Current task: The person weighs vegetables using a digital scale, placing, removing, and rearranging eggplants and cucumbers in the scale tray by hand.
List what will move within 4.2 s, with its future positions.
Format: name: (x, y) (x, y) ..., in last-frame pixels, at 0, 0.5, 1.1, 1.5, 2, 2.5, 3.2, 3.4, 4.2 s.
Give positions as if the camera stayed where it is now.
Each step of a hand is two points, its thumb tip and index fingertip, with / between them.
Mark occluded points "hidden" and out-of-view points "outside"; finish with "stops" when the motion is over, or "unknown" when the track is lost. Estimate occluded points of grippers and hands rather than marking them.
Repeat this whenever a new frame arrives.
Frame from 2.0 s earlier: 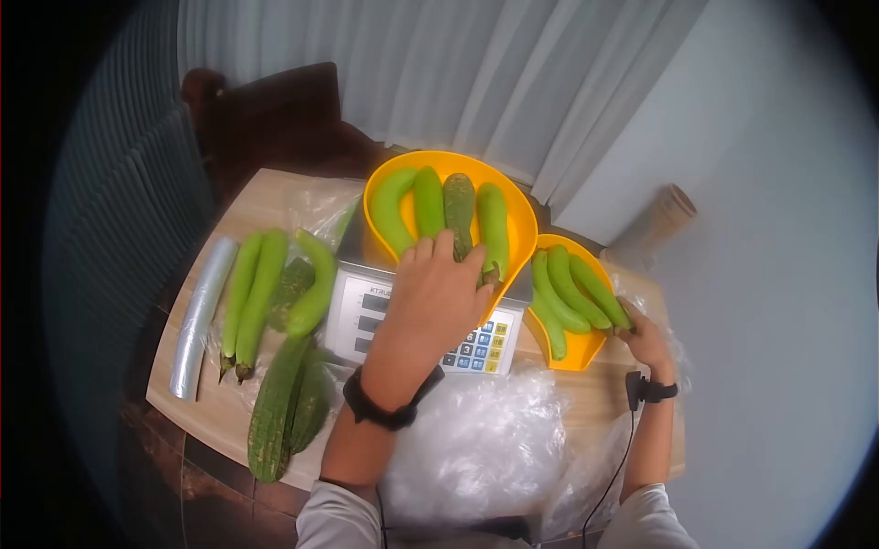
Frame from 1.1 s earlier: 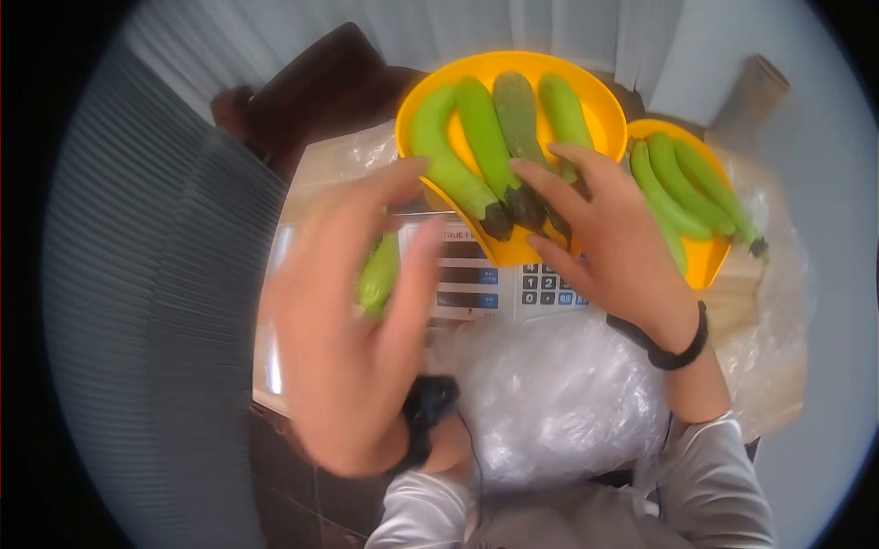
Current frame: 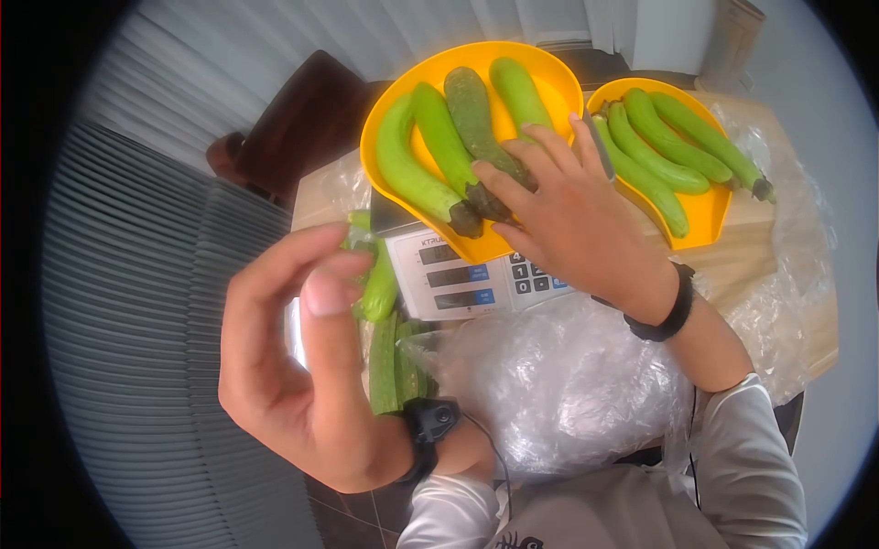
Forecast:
deeper green eggplant with large dark cap: (446, 144) (446, 144) (446, 144) (446, 144) (446, 144) (446, 144) (465, 148) (406, 147) (671, 47)
left hand: (328, 270)/(323, 234) (322, 273)/(317, 238) (335, 264)/(330, 234) (373, 254)/(362, 218) (376, 251)/(367, 217) (379, 257)/(367, 221) (441, 138)/(453, 110) (377, 149)/(408, 111) (514, 227)/(489, 154)
right hand: (505, 226)/(486, 167) (511, 187)/(503, 102) (532, 206)/(533, 161) (538, 219)/(537, 171) (534, 212)/(544, 174) (542, 232)/(533, 216) (557, 219)/(558, 193) (535, 292)/(523, 277) (695, 112)/(703, 83)

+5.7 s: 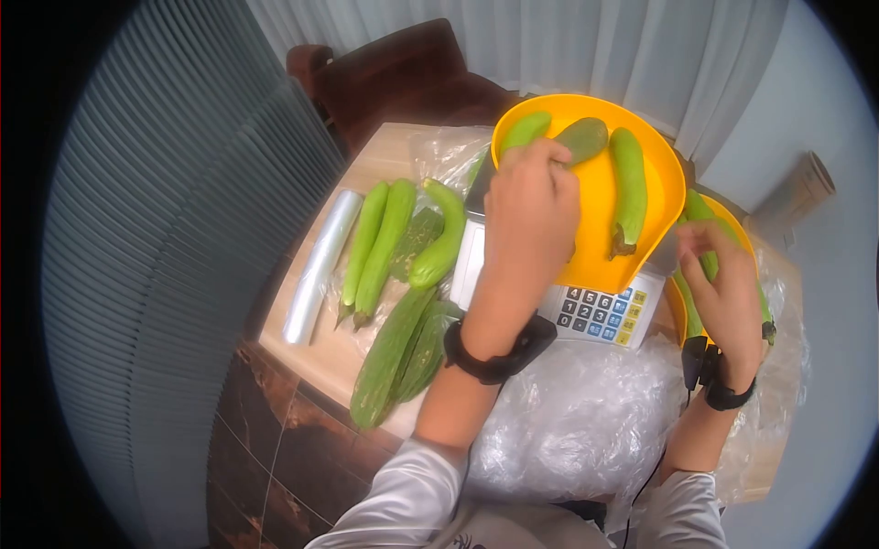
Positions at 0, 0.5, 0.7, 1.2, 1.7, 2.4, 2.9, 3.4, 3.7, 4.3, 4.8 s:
dark green ridged cucumber: (573, 144) (574, 130) (570, 132) (587, 148) (599, 132) (759, 227) (691, 244) (697, 261) stops
left hand: (559, 171)/(556, 151) (543, 136)/(548, 127) (548, 142)/(539, 110) (597, 169)/(569, 133) (645, 192)/(646, 189) (651, 266)/(656, 242) (634, 249)/(633, 213) (640, 258)/(643, 216) (629, 261)/(642, 223) (628, 228)/(641, 201) (590, 193)/(598, 167)
right hand: (687, 252)/(690, 236) (669, 265)/(665, 251) (666, 265)/(663, 251) (659, 267)/(657, 255) (682, 243)/(684, 204) (760, 231)/(747, 205) (707, 264)/(706, 262) (713, 250)/(719, 245) (696, 254)/(698, 249) (688, 255)/(683, 227) (629, 255)/(634, 221)

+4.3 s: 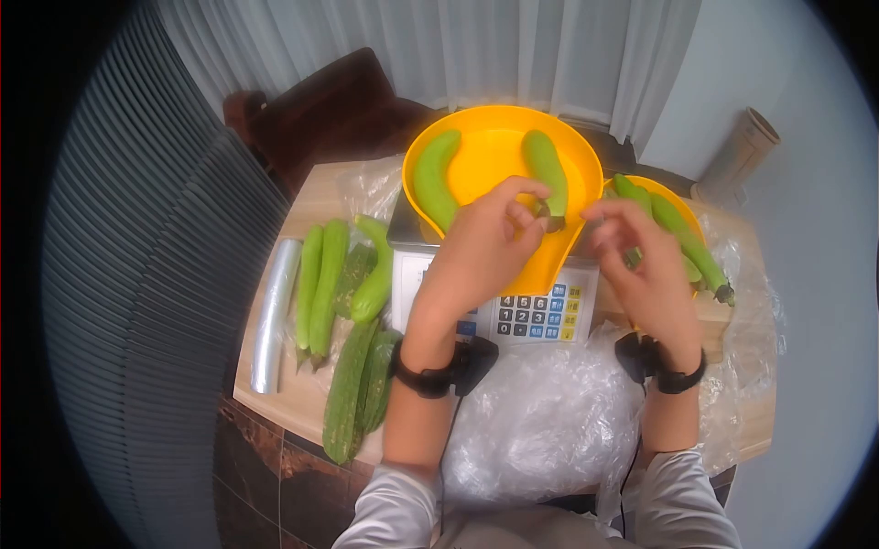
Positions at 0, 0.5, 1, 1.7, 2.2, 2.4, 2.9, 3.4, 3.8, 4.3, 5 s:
thick light green eggplant: (549, 176) (547, 184) (530, 183) (564, 193) (568, 203) (555, 182) (719, 158) (669, 217) (684, 238) stops
left hand: (538, 228)/(547, 199) (492, 203)/(495, 176) (270, 257)/(274, 229) (508, 246)/(511, 190) (588, 231)/(604, 209) (580, 253)/(587, 227) (595, 337)/(635, 291) (525, 280)/(532, 233) (370, 211)/(377, 196) (495, 257)/(481, 215) (477, 275)/(483, 231)
right hand: (604, 242)/(593, 215) (546, 255)/(542, 220) (520, 263)/(503, 241) (594, 218)/(595, 211) (565, 296)/(581, 299) (586, 276)/(618, 239) (680, 210)/(703, 134) (684, 233)/(680, 211) (643, 206)/(641, 189) (589, 227)/(586, 199) (586, 236)/(579, 212)

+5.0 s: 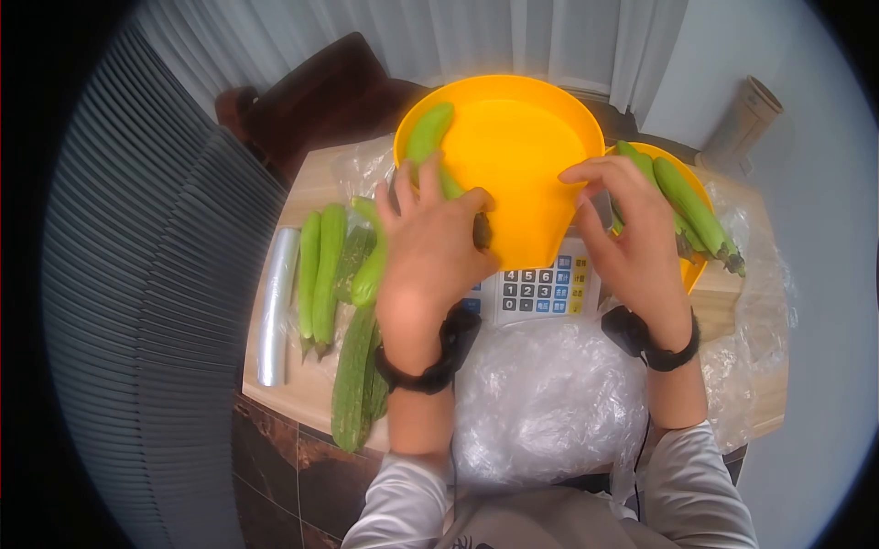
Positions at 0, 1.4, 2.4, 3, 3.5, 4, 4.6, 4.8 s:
curved light green eggplant: (431, 159) (636, 169) (443, 154) (465, 171) (439, 177) stops
left hand: (476, 250)/(480, 204) (581, 224)/(550, 161) (379, 109)/(419, 115) (429, 119)/(428, 124) (402, 144)/(389, 140) (422, 177)/(397, 150) (423, 176)/(398, 152) (340, 155)/(312, 136)
right hand: (588, 203)/(580, 178) (668, 180)/(599, 117) (546, 242)/(545, 187) (498, 244)/(506, 200) (490, 259)/(492, 210) (478, 259)/(484, 214) (500, 242)/(502, 204) (638, 158)/(655, 124)

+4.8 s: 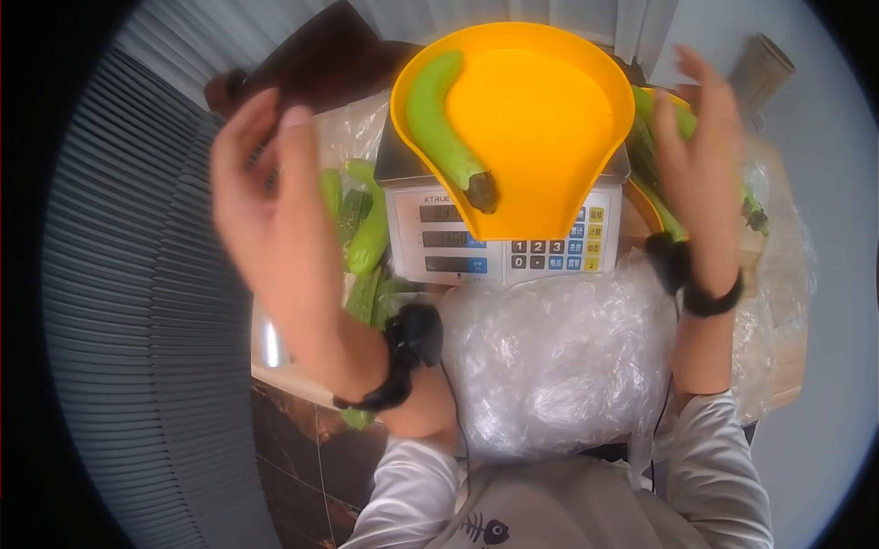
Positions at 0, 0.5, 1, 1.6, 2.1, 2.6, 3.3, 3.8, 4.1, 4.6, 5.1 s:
deeper green eggplant with large dark cap: (647, 110) (647, 110) (647, 110) (647, 110) (647, 110) (647, 110) (685, 100) (550, 92) (515, 101) (521, 109) (521, 109)
thick light green eggplant: (685, 124) (694, 135) (703, 68) (474, 114) (477, 115) (490, 134) stops
left hand: (302, 110)/(274, 97) (229, 144)/(224, 113) (252, 141)/(251, 99) (283, 138)/(296, 96) (302, 133)/(317, 100) (309, 135)/(323, 101) unknown
right hand: (658, 96)/(675, 60) (707, 155)/(714, 142) (712, 111)/(722, 79) (506, 183)/(497, 119) (527, 196)/(495, 137) (673, 92)/(676, 62) (695, 118)/(701, 104) (565, 140)/(561, 89) (533, 168)/(522, 122) (664, 153)/(673, 144) (665, 146)/(673, 145)

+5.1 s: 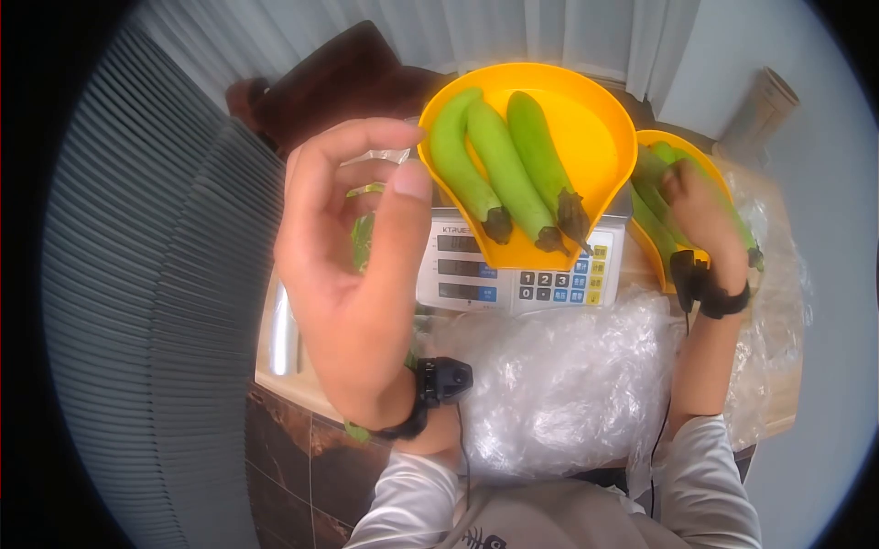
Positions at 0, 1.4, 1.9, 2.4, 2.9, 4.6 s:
dark green ridged cucumber: (655, 200) (580, 143) stops
small light green eggplant: hidden (648, 186) (648, 186) (665, 193) (654, 117) (648, 148)
left hand: (406, 171)/(405, 135) (411, 175)/(402, 135) (430, 182)/(421, 142) unknown
right hand: (666, 187)/(674, 186) (668, 214)/(672, 208) (676, 219)/(675, 211) (687, 184)/(690, 168) (689, 138)/(687, 119) (837, 257)/outside

